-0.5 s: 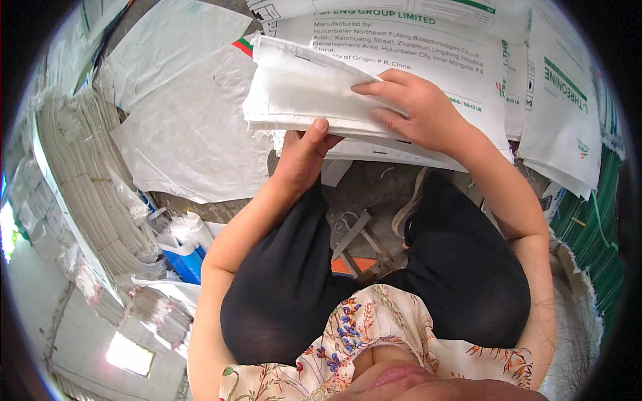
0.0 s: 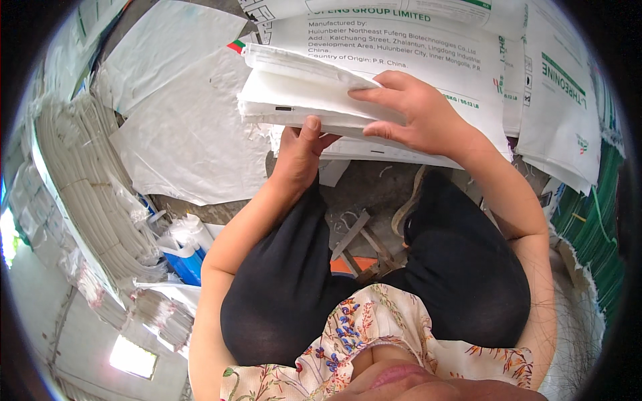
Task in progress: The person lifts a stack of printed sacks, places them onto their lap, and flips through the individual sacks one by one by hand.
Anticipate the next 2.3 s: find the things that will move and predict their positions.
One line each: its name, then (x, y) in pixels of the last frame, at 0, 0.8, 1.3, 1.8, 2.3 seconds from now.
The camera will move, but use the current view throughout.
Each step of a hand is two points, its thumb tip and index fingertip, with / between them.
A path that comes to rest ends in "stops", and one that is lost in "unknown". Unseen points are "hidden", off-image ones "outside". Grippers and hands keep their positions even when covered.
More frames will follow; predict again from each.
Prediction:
right hand: (377, 114)/(355, 91) (381, 116)/(361, 91) (386, 112)/(358, 96) (422, 68)/(395, 47) (391, 112)/(371, 93)

